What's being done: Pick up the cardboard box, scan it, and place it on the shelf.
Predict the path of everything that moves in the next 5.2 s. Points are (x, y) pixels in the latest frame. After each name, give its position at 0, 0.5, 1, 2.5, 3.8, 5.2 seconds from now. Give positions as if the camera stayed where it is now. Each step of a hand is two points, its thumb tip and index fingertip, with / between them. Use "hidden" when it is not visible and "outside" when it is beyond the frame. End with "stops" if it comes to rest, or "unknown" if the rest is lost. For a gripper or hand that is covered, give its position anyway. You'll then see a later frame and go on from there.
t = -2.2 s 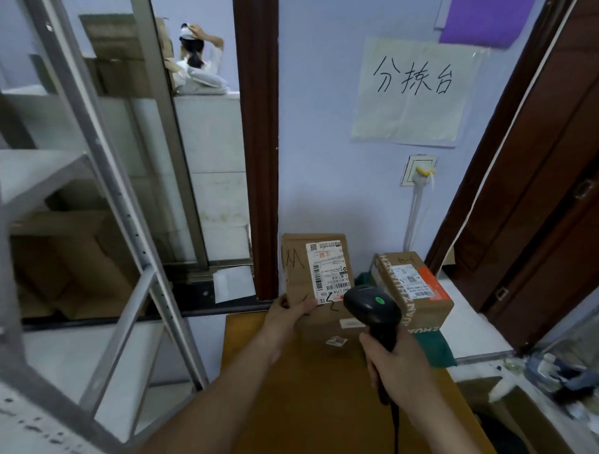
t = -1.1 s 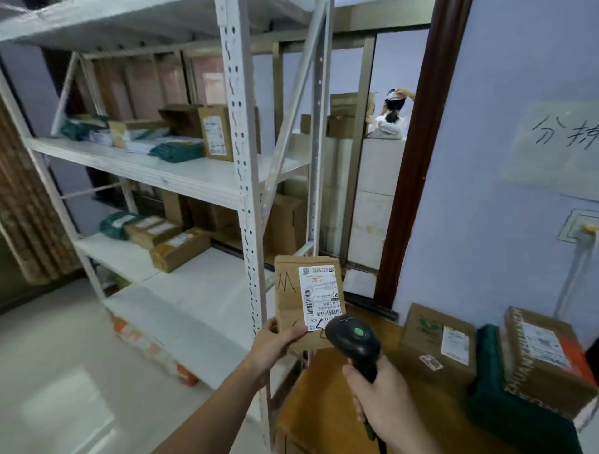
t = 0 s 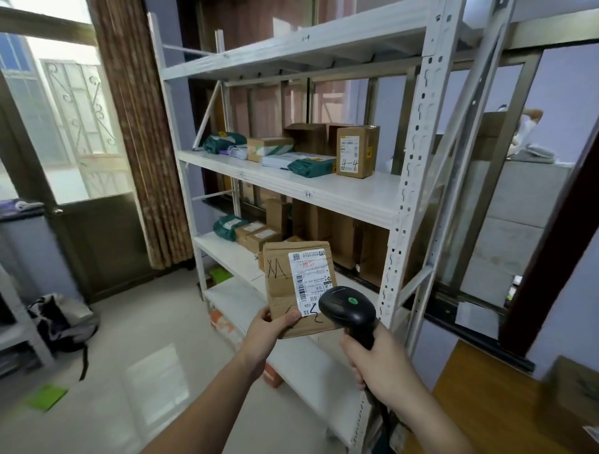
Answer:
small cardboard box with white label and handwritten zigzag: (300, 287) (267, 262) (251, 240) (325, 167) (363, 174) (366, 170)
black handheld barcode scanner: (351, 315) (306, 277) (289, 236) (298, 154) (317, 155) (329, 161)
left hand: (300, 315)/(285, 305) (265, 279)/(252, 276) (249, 251)/(239, 250) (284, 168)/(285, 165) (319, 163)/(312, 140) (330, 153)/(328, 122)
right hand: (340, 335)/(344, 334) (299, 295)/(302, 293) (281, 249)/(284, 251) (292, 166)/(292, 163) (310, 165)/(310, 165) (322, 170)/(324, 172)

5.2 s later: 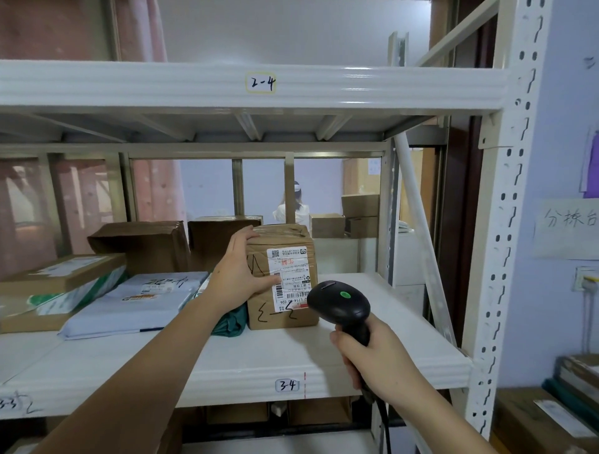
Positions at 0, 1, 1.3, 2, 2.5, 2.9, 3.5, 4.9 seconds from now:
black handheld barcode scanner: (343, 311) (384, 364) (503, 442) outside outside outside outside outside
left hand: (280, 279)/(254, 226) (332, 306)/(329, 263) (433, 361)/(424, 302) outside outside outside outside/(598, 383) (561, 427)/(516, 437)
right hand: (338, 333)/(342, 336) (372, 401)/(375, 397) outside outside outside outside outside outside

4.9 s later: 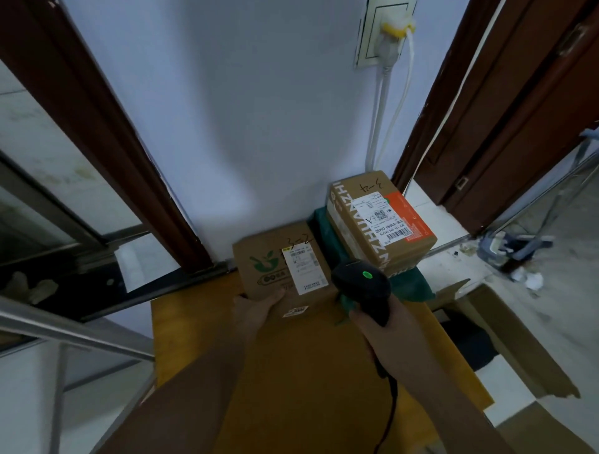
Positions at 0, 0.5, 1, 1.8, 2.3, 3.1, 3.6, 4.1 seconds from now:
black handheld barcode scanner: (365, 287) (352, 295) (340, 301) (342, 297) (336, 296) stops
cardboard box with green bowl logo: (284, 270) (289, 283) (291, 288) stops
left hand: (286, 288)/(247, 296) (293, 317)/(252, 303) (294, 322)/(252, 306) (295, 323)/(253, 307) (295, 324)/(253, 307) (294, 321)/(252, 305) (294, 321)/(252, 306) (295, 325)/(253, 308)
right hand: (351, 312)/(358, 313) (343, 321)/(348, 321) (334, 326)/(337, 327) (335, 319)/(338, 320) (330, 318)/(332, 317) (328, 313)/(332, 313) (326, 315)/(329, 311) (329, 317)/(334, 319)

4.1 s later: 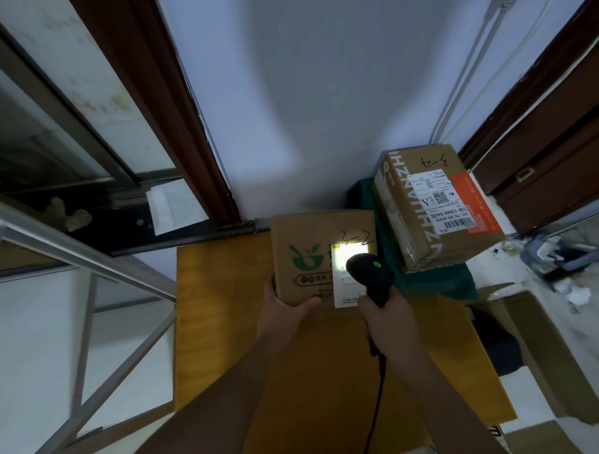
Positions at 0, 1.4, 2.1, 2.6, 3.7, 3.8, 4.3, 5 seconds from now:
black handheld barcode scanner: (373, 276) (388, 283) (382, 338) hidden hidden hidden hidden hidden
cardboard box with green bowl logo: (324, 261) (327, 275) (271, 311) outside hidden hidden hidden hidden
left hand: (320, 301)/(278, 274) (312, 319)/(281, 281) (237, 361)/(226, 301) outside unknown
right hand: (361, 301)/(366, 305) (374, 303)/(376, 295) (344, 363)/(344, 355) unknown

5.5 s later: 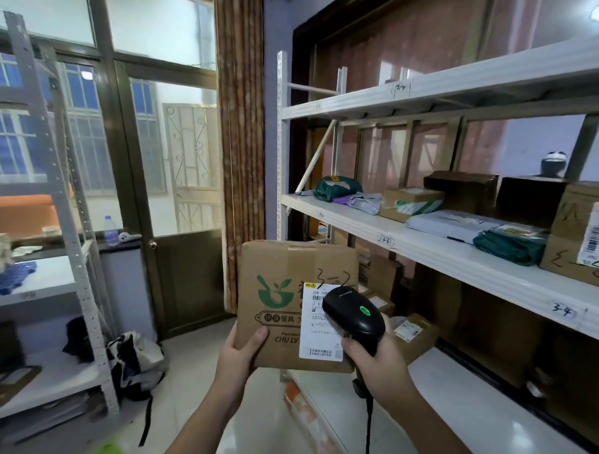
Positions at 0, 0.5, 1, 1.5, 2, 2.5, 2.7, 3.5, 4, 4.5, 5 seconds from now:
black handheld barcode scanner: (356, 319) (342, 242) (307, 205) (281, 198) (289, 180) (284, 165) (284, 165) (318, 186) (367, 204) (432, 218) outside
cardboard box with green bowl logo: (298, 305) (295, 241) (273, 209) (258, 199) (268, 181) (271, 164) (273, 163) (300, 175) (337, 181) (388, 182) (496, 201)
left hand: (272, 335)/(261, 318) (273, 256)/(266, 253) (253, 220)/(250, 223) (244, 208)/(244, 209) (255, 194)/(257, 193) (260, 174)/(264, 174) (263, 173)/(269, 174) (307, 192)/(319, 194) (357, 204)/(381, 208) (417, 214)/(452, 216) (532, 247)/(552, 239)
right hand: (346, 346)/(354, 316) (330, 257)/(340, 234) (298, 218)/(303, 206) (272, 209)/(273, 200) (281, 191)/(282, 187) (279, 174)/(279, 171) (280, 175)/(279, 172) (311, 196)/(317, 190) (359, 216)/(366, 209) (420, 232)/(431, 221) (575, 275)/(574, 261)

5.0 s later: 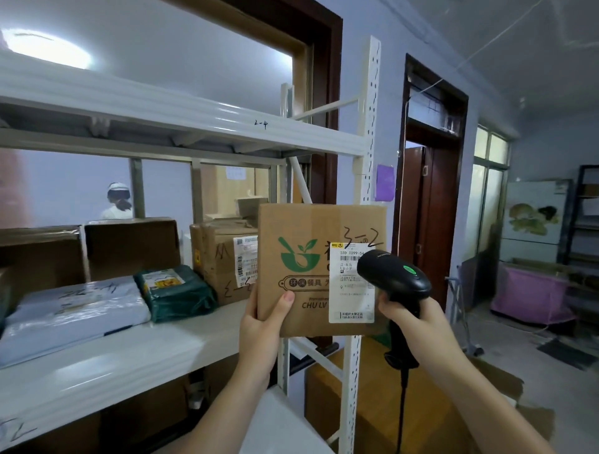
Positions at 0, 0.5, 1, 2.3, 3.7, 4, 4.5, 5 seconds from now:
black handheld barcode scanner: (396, 282) (385, 265) (376, 259) (371, 257) (469, 305) (515, 321) (484, 309) (467, 295)
cardboard box with green bowl logo: (323, 270) (332, 254) (328, 255) (302, 250) (340, 252) (340, 252) (340, 252) hidden
left hand: (293, 294)/(269, 279) (311, 274)/(285, 258) (315, 273)/(281, 263) (320, 284)/(321, 273) (439, 320)/(435, 299) (460, 326)/(447, 310) (444, 314)/(432, 304) (437, 305)/(427, 295)
right hand: (380, 303)/(378, 294) (374, 280)/(373, 274) (367, 271)/(366, 266) (364, 270)/(362, 258) (468, 316)/(469, 318) (511, 334)/(514, 336) (480, 318)/(481, 317) (466, 304)/(467, 304)

